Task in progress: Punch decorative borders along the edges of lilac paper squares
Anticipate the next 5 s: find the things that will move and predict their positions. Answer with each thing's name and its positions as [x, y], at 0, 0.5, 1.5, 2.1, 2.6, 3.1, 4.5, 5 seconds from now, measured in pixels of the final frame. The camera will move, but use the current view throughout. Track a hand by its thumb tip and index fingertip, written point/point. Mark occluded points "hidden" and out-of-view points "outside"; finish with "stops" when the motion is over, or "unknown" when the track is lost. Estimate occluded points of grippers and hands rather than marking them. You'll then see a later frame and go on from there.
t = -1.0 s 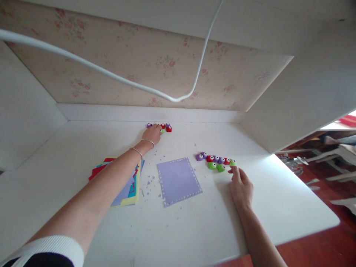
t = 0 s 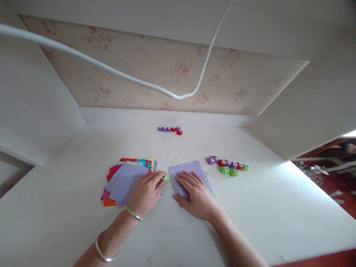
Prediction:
lilac paper square with punched border: [190, 180] [191, 180] [193, 181] [192, 179] [190, 175] [190, 176] [187, 173] [187, 173]
right hand: [178, 196]/[176, 178] [181, 196]/[175, 181] [185, 193]/[178, 184] [186, 190]/[178, 181] [183, 190]/[177, 180] stops

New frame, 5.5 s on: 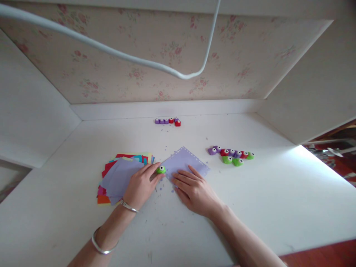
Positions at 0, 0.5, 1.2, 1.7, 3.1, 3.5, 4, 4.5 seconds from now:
lilac paper square with punched border: [185, 167] [184, 167] [184, 167] [185, 169] [193, 169] [193, 166] [193, 167] [190, 170]
left hand: [163, 175]/[162, 164] [161, 175]/[163, 167] [161, 175]/[164, 166] [161, 171]/[164, 165] [165, 169]/[168, 168] [168, 166]/[166, 164] unknown

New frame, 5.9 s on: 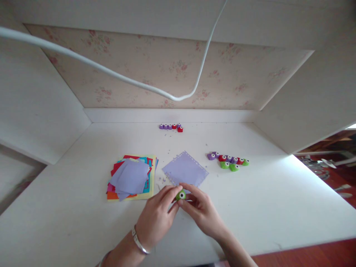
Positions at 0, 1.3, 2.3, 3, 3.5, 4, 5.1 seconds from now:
lilac paper square with punched border: [185, 171] [185, 171] [185, 171] [199, 176] [191, 172] [189, 172] [188, 169]
green craft punch: [181, 195] [241, 168] stops
red craft punch: [180, 129] [180, 129] hidden [175, 147] [168, 169] stops
left hand: [178, 200]/[183, 187] [189, 207]/[195, 206] [179, 133]/[184, 129] [174, 146]/[178, 144] [167, 172]/[169, 167] [167, 174]/[169, 169] [168, 174]/[170, 170]
right hand: [180, 201]/[177, 187] [243, 166]/[242, 168] [250, 170]/[247, 173] [189, 189]/[190, 174] [186, 192]/[186, 177] [183, 190]/[182, 176] [187, 187]/[180, 177]

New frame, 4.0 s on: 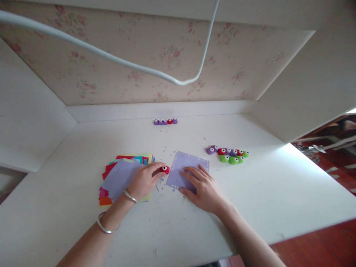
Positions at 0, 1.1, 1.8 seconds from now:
lilac paper square with punched border: [189, 172] [188, 169] [178, 171]
right hand: [183, 189]/[180, 174] [187, 185]/[179, 175] [184, 177]/[180, 165]

